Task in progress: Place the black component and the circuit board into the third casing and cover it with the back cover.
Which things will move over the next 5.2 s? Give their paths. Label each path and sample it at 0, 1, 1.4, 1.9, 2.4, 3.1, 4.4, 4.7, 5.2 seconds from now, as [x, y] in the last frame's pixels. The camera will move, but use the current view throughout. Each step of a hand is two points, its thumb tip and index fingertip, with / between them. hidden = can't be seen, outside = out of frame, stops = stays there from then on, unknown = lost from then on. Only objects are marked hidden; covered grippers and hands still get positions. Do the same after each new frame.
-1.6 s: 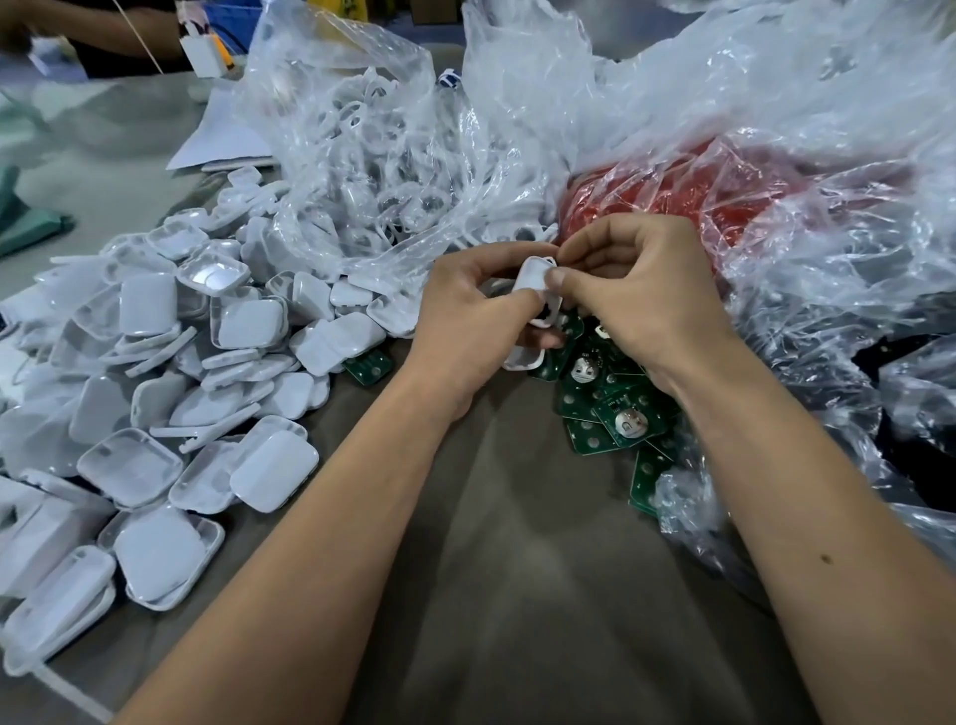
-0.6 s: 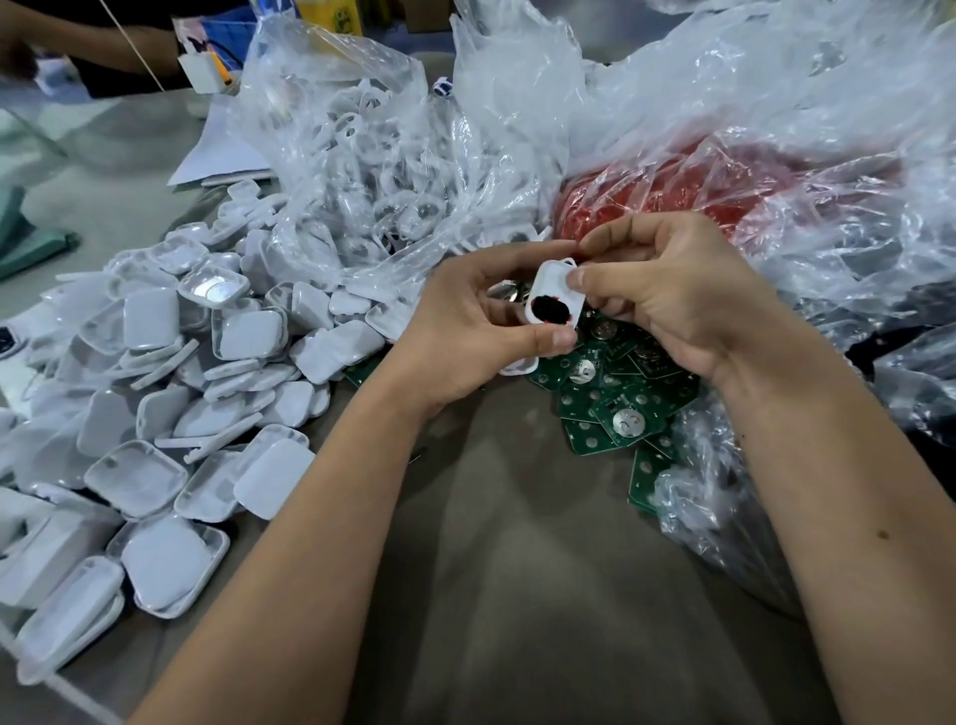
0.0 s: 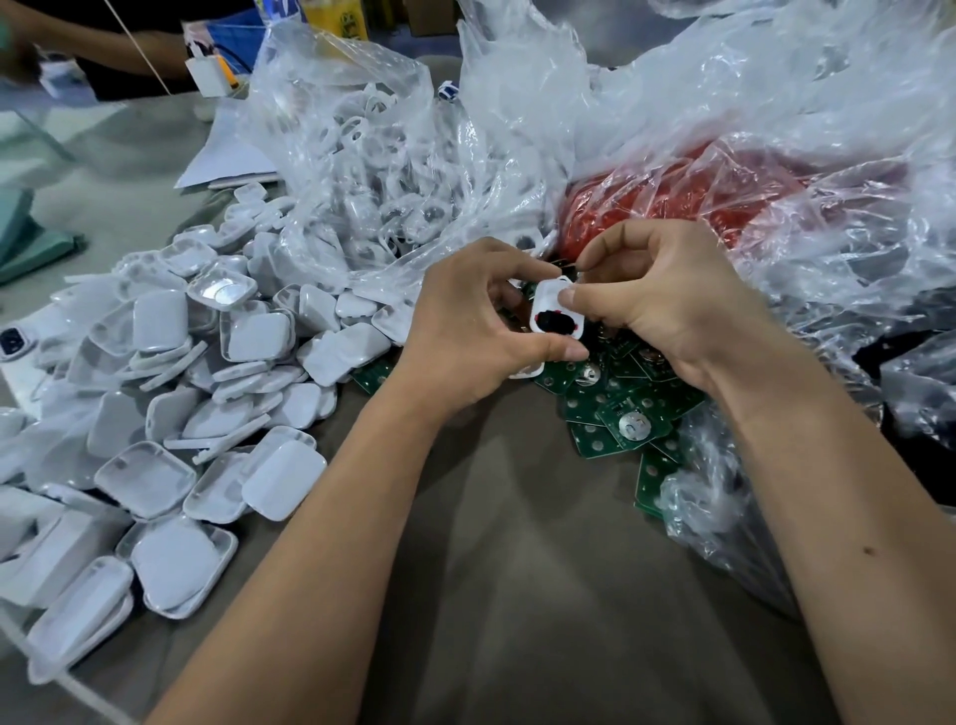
white front casing with loop: [557, 309] [540, 281] [576, 217] [529, 215] [514, 221] [517, 229] [541, 242] [545, 243] [551, 244]
black oval button component: [556, 321] [550, 292] [586, 226] [541, 222] [520, 222] [530, 230] hidden hidden hidden
translucent silicone pad: hidden hidden hidden hidden hidden [583, 123] [542, 239] [548, 240] [554, 243]
left hand: [592, 350]/[564, 281] [509, 309]/[502, 272] [558, 250]/[569, 219] [508, 216]/[532, 197] [481, 212]/[515, 211] [522, 244]/[519, 206] [550, 281]/[535, 225] [552, 284]/[539, 228] [548, 271]/[543, 225]
right hand: [560, 303]/[578, 272] [518, 292]/[546, 293] [566, 238]/[584, 208] [592, 101]/[600, 95] [610, 158]/[603, 150] [599, 115]/[610, 100] [562, 225]/[572, 227] [566, 225]/[576, 231] [597, 192]/[588, 211]

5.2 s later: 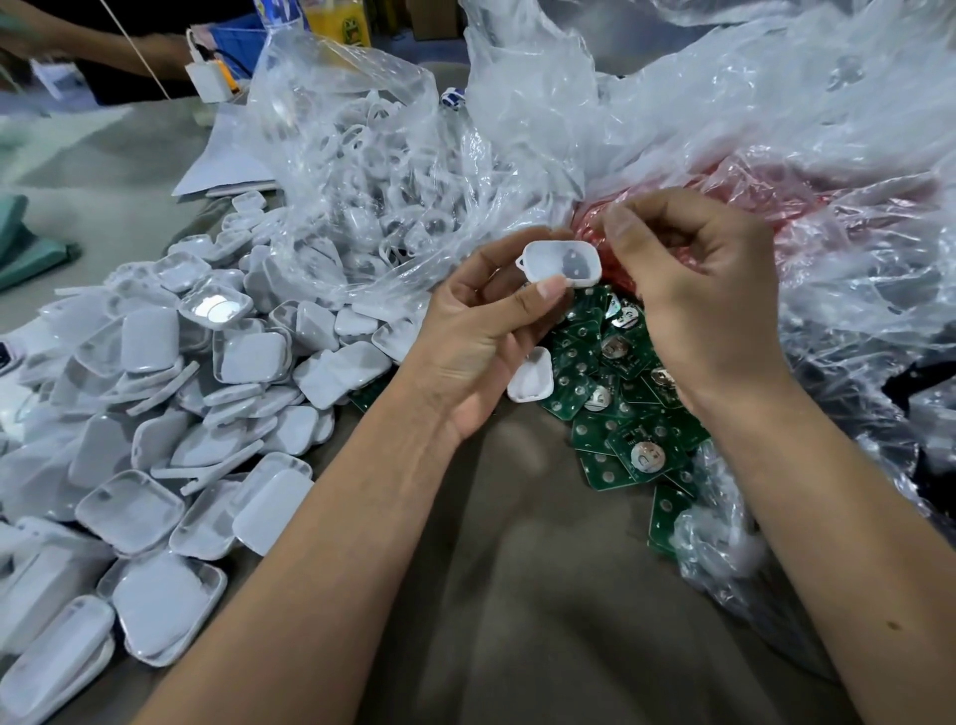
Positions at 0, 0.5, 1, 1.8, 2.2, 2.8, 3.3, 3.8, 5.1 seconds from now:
white front casing with loop: [560, 263] [541, 253] [542, 254] [532, 249] [529, 249] [524, 247] [478, 243] [486, 236] [527, 258]
translucent silicone pad: [563, 262] [541, 251] [542, 252] [532, 250] [529, 251] [524, 249] [478, 244] [486, 239] [527, 261]
green circuit board with coin battery: hidden hidden hidden hidden hidden hidden [572, 392] [622, 263] [622, 229]
left hand: [557, 292]/[551, 242] [515, 238]/[555, 243] [514, 239]/[559, 240] [513, 237]/[560, 213] [508, 236]/[551, 220] [503, 234]/[544, 220] [459, 227]/[514, 196] [463, 224]/[517, 191] [507, 247]/[561, 232]
right hand: [610, 210]/[600, 229] [594, 222]/[575, 251] [601, 217]/[578, 249] [574, 236]/[551, 252] [559, 248]/[536, 252] [579, 231]/[547, 232] [550, 421]/[555, 370] [605, 257]/[659, 276] [614, 217]/[638, 198]

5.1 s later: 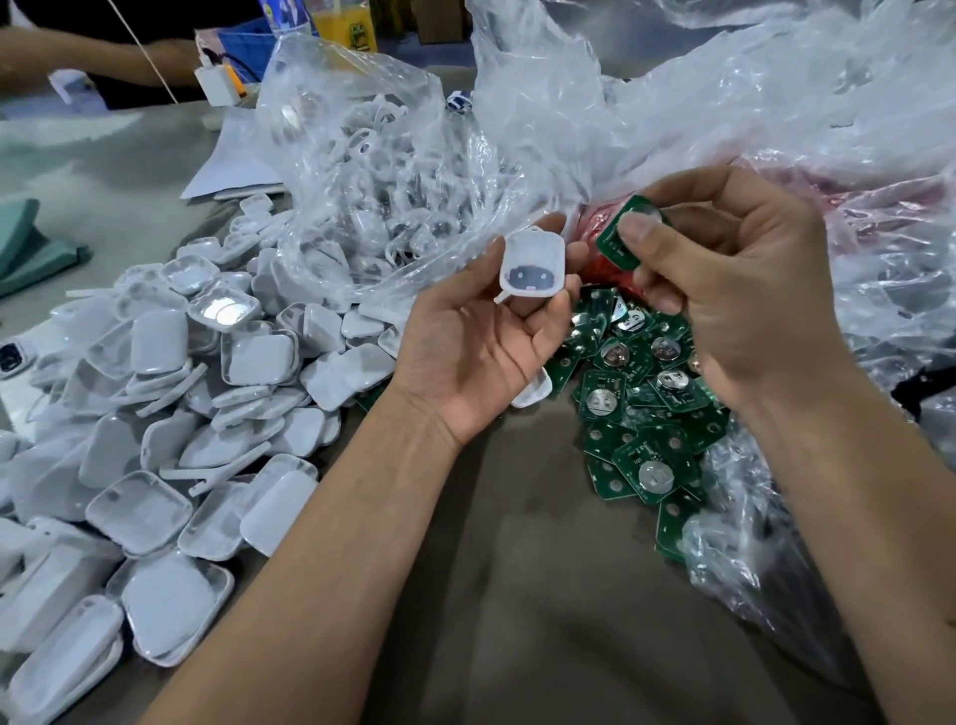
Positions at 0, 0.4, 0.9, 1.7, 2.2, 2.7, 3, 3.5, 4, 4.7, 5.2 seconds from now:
white front casing with loop: [533, 262] [557, 283] [555, 280] [558, 281] [562, 278] [562, 279] [562, 280] [564, 282] [569, 285] [574, 278] [564, 263]
translucent silicone pad: [533, 265] [555, 287] hidden hidden hidden hidden hidden hidden hidden hidden hidden
green circuit board with coin battery: [629, 233] [585, 241] [563, 281] [561, 283] [565, 284] [565, 282] [565, 283] [566, 285] [571, 292] [576, 283] [565, 266]
left hand: [514, 250]/[567, 236] [541, 258]/[579, 263] [541, 259]/[579, 263] [546, 262]/[573, 262] [546, 263]/[583, 255] [548, 263]/[581, 256] [545, 259]/[581, 263] [552, 268]/[586, 269] [553, 266]/[590, 272] [557, 267]/[593, 266] [554, 258]/[601, 236]
right hand: [620, 221]/[644, 203] [600, 218]/[606, 199] [567, 261]/[576, 236] [566, 260]/[566, 244] [563, 273]/[577, 254] [562, 269]/[575, 255] [561, 271]/[581, 257] [559, 270]/[587, 261] [563, 285]/[589, 266] [570, 271]/[592, 250] [666, 172]/[623, 209]

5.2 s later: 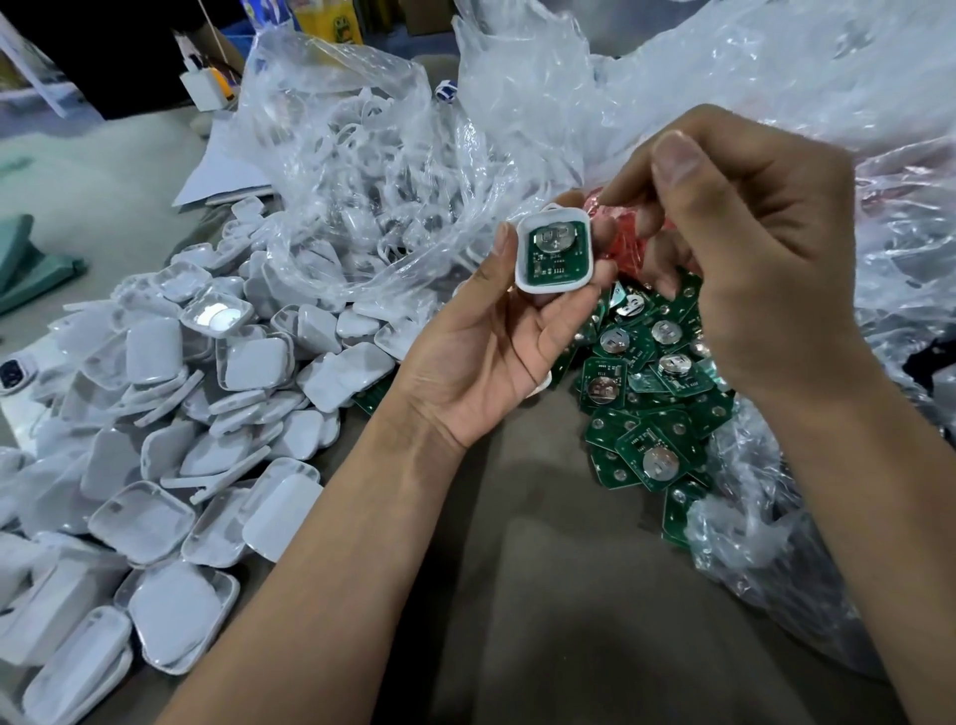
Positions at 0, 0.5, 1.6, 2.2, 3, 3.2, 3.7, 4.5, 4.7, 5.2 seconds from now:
white front casing with loop: [554, 250] [558, 249] [554, 259] [542, 255] [539, 254] [541, 254] [548, 260] [443, 206] [442, 211] [421, 207]
green circuit board with coin battery: [556, 253] [560, 252] [555, 262] [542, 259] [540, 258] [542, 259] [550, 266] [444, 206] [443, 209] [421, 204]
white plastic back cover: [539, 384] [539, 384] [539, 384] [539, 384] [539, 384] [539, 384] [539, 384] [516, 371] [516, 352] [539, 253]
left hand: [543, 244]/[592, 219] [543, 254]/[566, 212] [535, 246]/[583, 247] [537, 254]/[571, 238] [539, 254]/[563, 241] [541, 250]/[566, 240] [545, 265]/[579, 241] [421, 219]/[456, 195] [425, 216]/[454, 197] [405, 206]/[433, 191]
right hand: [655, 148]/[612, 189] [588, 217]/[583, 217] [554, 251]/[561, 231] [547, 247]/[583, 221] [548, 250]/[560, 247] [548, 248]/[563, 249] [615, 181]/[562, 229] [497, 416]/[517, 343] [509, 401]/[506, 314] [562, 272]/[558, 252]

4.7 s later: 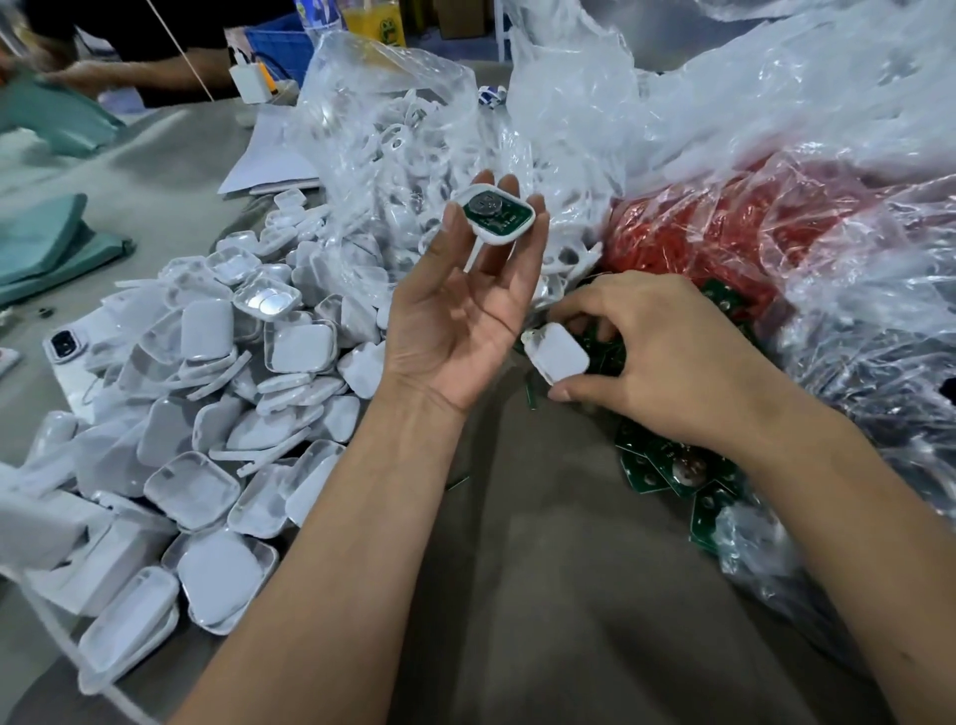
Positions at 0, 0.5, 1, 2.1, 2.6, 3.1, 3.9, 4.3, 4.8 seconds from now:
white front casing with loop: [494, 214] [475, 209] [511, 219] [603, 255] [602, 249] [594, 264] [602, 265] [598, 273] [593, 270]
green circuit board with coin battery: [496, 212] [475, 206] [512, 216] [607, 253] [606, 248] [597, 264] [603, 264] [601, 271] [596, 268]
white plastic back cover: [556, 353] [597, 259] [654, 251] [738, 260] [694, 296] hidden hidden [691, 276] [676, 287]
left hand: [481, 218]/[505, 201] [463, 207]/[486, 195] [516, 224]/[523, 206] [609, 303]/[597, 221] [608, 303]/[601, 216] [590, 270]/[585, 241] [595, 277]/[590, 249] [598, 285]/[591, 262] [594, 285]/[582, 263]
right hand: [542, 400]/[543, 317] [612, 278]/[609, 259] [626, 253]/[640, 225] [717, 231]/[707, 220] [634, 233]/[644, 270] [624, 248]/[628, 286] [626, 255]/[633, 280] [629, 251]/[634, 244] [620, 260]/[621, 237]

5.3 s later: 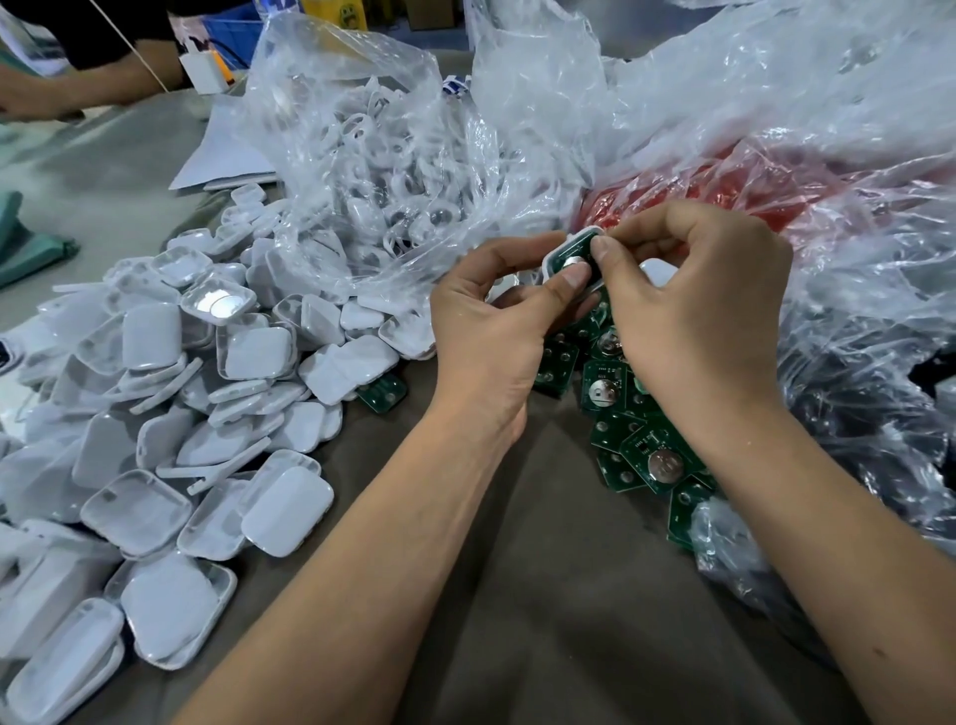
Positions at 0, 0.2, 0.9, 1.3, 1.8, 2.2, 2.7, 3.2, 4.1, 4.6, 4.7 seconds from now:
white front casing with loop: [574, 260] [578, 262] [576, 270] [579, 258] [579, 262] [585, 261] [575, 229] [568, 259] stops
green circuit board with coin battery: [577, 262] [581, 264] [578, 269] [580, 258] [579, 259] [587, 258] [578, 225] [571, 262] stops
white plastic back cover: [657, 272] [661, 271] [633, 304] [635, 302] [627, 315] [637, 308] [646, 295] [679, 255] [660, 262] stops
left hand: [583, 281]/[566, 256] [584, 282]/[571, 261] [575, 284]/[568, 263] [578, 290]/[567, 241] [575, 286]/[572, 239] [582, 289]/[574, 235] [552, 230]/[572, 216] [553, 240]/[601, 251] [565, 251]/[594, 256] stops
right hand: [600, 226]/[599, 235] [604, 230]/[603, 239] [599, 246]/[608, 264] [608, 239]/[614, 262] [577, 236]/[594, 266] [587, 251]/[590, 265] [615, 194]/[611, 231] [579, 249]/[582, 214] [580, 256]/[589, 241] stops

